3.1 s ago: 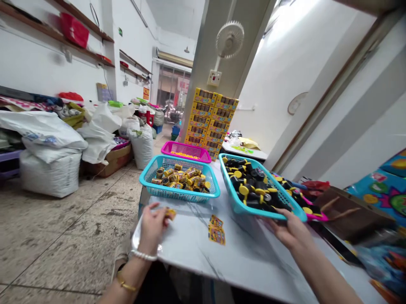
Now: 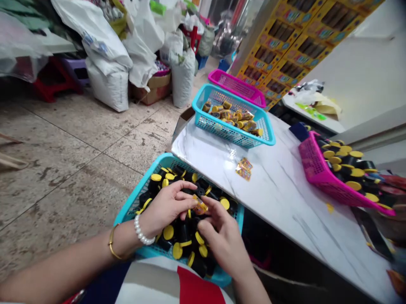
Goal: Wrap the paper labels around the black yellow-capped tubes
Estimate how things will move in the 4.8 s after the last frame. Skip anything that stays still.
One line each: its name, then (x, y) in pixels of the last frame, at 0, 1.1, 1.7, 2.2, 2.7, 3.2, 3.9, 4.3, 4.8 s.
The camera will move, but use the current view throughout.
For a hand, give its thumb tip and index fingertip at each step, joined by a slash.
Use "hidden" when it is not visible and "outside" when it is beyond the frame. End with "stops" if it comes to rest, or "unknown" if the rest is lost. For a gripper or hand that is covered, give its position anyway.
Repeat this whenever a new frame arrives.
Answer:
yellow printed label: (200, 205) (191, 194) (183, 193) (189, 192) (186, 193) (195, 206) (191, 202) (193, 207) (184, 199)
black tube with yellow cap: hidden hidden (201, 206) (210, 208) (217, 207) (197, 219) (192, 214) (195, 220) (198, 217)
left hand: (199, 200)/(196, 190) (189, 193)/(186, 198) (184, 191)/(182, 193) (189, 190)/(187, 193) (186, 189)/(184, 195) (197, 225)/(196, 213) (193, 223)/(194, 211) (195, 228)/(197, 215) (188, 209)/(187, 203)
right hand: (202, 217)/(204, 200) (199, 220)/(193, 214) (198, 211)/(198, 201) (209, 196)/(202, 200) (228, 183)/(207, 193) (211, 191)/(189, 193) (200, 214)/(201, 219) (207, 213)/(184, 211) (210, 206)/(189, 214)

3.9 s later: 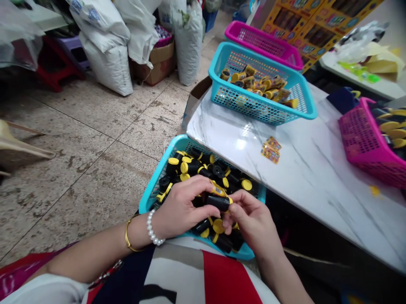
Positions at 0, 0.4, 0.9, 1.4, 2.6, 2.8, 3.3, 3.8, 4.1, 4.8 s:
yellow printed label: (218, 189) (220, 195) (209, 187) (202, 183) (205, 178) (208, 178) (212, 177) (204, 179) (205, 181) (194, 174)
black tube with yellow cap: (219, 202) (222, 209) (227, 206) (234, 193) (217, 193) (211, 192) (211, 193) (209, 196) (211, 200) (232, 197)
left hand: (222, 212)/(221, 199) (224, 217)/(225, 203) (215, 197)/(213, 191) (207, 189)/(206, 187) (211, 196)/(210, 183) (210, 200)/(214, 184) (213, 205)/(218, 183) (215, 199)/(210, 185) (217, 207)/(208, 190) (200, 178)/(200, 178)
right hand: (228, 202)/(227, 206) (238, 202)/(208, 198) (240, 194)/(215, 202) (247, 181)/(223, 186) (225, 186)/(214, 189) (217, 192)/(214, 188) (215, 198)/(214, 186) (211, 217)/(206, 188) (221, 226)/(207, 192) (243, 204)/(221, 181)

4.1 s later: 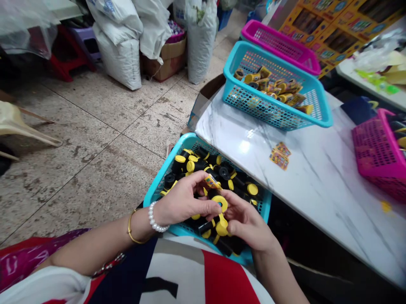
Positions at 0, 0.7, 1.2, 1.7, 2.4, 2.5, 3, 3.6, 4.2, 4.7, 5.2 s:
yellow printed label: (213, 182) (202, 174) (212, 175) (216, 159) (218, 162) (219, 162) (219, 176) (213, 182) (213, 185) (214, 187) (213, 176)
black tube with yellow cap: (218, 202) (240, 201) (266, 144) (238, 162) (228, 171) (231, 172) (224, 177) (215, 183) (214, 189) (213, 190) (214, 180)
left hand: (225, 209)/(215, 191) (208, 178)/(208, 178) (216, 171)/(214, 176) (217, 156)/(215, 157) (215, 155)/(212, 154) (219, 160)/(213, 148) (231, 179)/(230, 166) (222, 180)/(219, 181) (222, 172)/(213, 186) (226, 175)/(216, 187) (226, 175)/(217, 181)
right hand: (228, 230)/(213, 193) (252, 209)/(230, 183) (258, 144)/(262, 133) (247, 165)/(238, 151) (226, 177)/(233, 164) (228, 178)/(234, 164) (233, 187)/(237, 168) (224, 195)/(226, 178) (218, 197)/(218, 190) (218, 197)/(219, 200) (215, 193)/(219, 180)

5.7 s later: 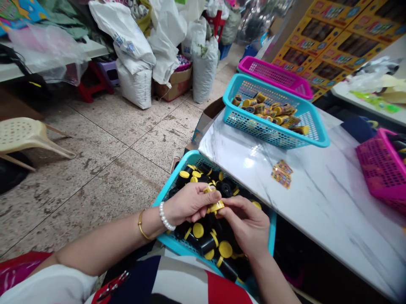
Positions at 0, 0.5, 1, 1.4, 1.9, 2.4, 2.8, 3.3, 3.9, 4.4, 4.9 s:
yellow printed label: (213, 198) (217, 197) (278, 155) hidden hidden hidden hidden hidden hidden hidden hidden
black tube with yellow cap: (214, 202) (218, 201) (269, 156) (281, 143) (295, 128) stops
yellow printed label: hidden hidden hidden (286, 169) (265, 179) (227, 209) (228, 208) (226, 208) (223, 204) (208, 197) (216, 200)
black tube with yellow cap: hidden hidden hidden hidden hidden hidden hidden hidden hidden (224, 231) (236, 221)
left hand: (223, 193)/(213, 203) (223, 190)/(218, 201) (214, 199)/(210, 204) (208, 201)/(204, 204) (239, 203)/(230, 198) (228, 201)/(222, 206) (222, 202)/(218, 211) (220, 202)/(216, 208) (218, 203)/(217, 204) (208, 195)/(202, 201) (216, 196)/(211, 196)
right hand: (220, 207)/(222, 199) (220, 209)/(218, 192) (284, 150)/(276, 147) (298, 160)/(294, 159) (273, 186)/(270, 184) (230, 199)/(230, 209) (234, 200)/(230, 214) (234, 203)/(228, 212) (229, 204)/(223, 212) (213, 234)/(208, 224) (234, 230)/(232, 200)

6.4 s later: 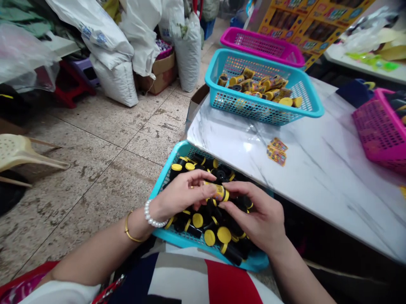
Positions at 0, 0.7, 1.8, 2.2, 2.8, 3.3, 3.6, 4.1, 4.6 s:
yellow printed label: (215, 191) (210, 193) (313, 67) hidden hidden hidden hidden hidden hidden
black tube with yellow cap: (219, 193) (212, 193) (313, 67) hidden hidden hidden hidden hidden hidden
yellow printed label: hidden hidden hidden hidden (277, 149) (229, 185) (211, 196) (220, 196) (213, 201)
left hand: (220, 192)/(219, 185) (218, 198)/(220, 189) (210, 194)/(209, 195) (186, 188)/(188, 186) (203, 200)/(204, 199) (223, 195)/(219, 186) (212, 197)/(213, 196) (204, 198)/(204, 185) (208, 199)/(210, 197)
right hand: (223, 203)/(226, 188) (218, 198)/(218, 192) (299, 84)/(319, 60) (209, 196)/(202, 185) (282, 151)/(280, 151) (236, 182)/(235, 182) (219, 194)/(219, 198) (224, 189)/(221, 197) (220, 193)/(220, 209)

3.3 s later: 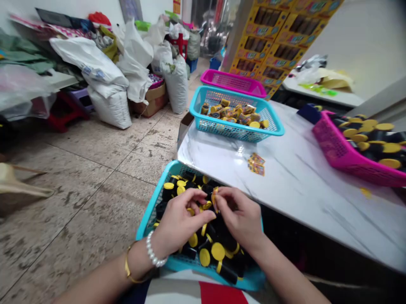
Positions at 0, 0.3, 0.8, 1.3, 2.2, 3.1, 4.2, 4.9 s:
yellow printed label: (216, 199) (201, 212) (209, 211) (203, 216) (197, 209) (190, 207) (191, 207) (192, 203)
left hand: (211, 210)/(207, 201) (201, 213)/(203, 212) (194, 214)/(194, 202) (197, 215)/(200, 213) (196, 211)/(193, 215) (192, 202)/(191, 208) (189, 204)/(192, 210) (191, 198)/(192, 204)
right hand: (222, 196)/(221, 196) (207, 209)/(208, 213) (212, 204)/(210, 212) (208, 208)/(210, 224) (203, 210)/(201, 216) (206, 218)/(197, 197) (208, 212)/(204, 200) (208, 209)/(205, 192)

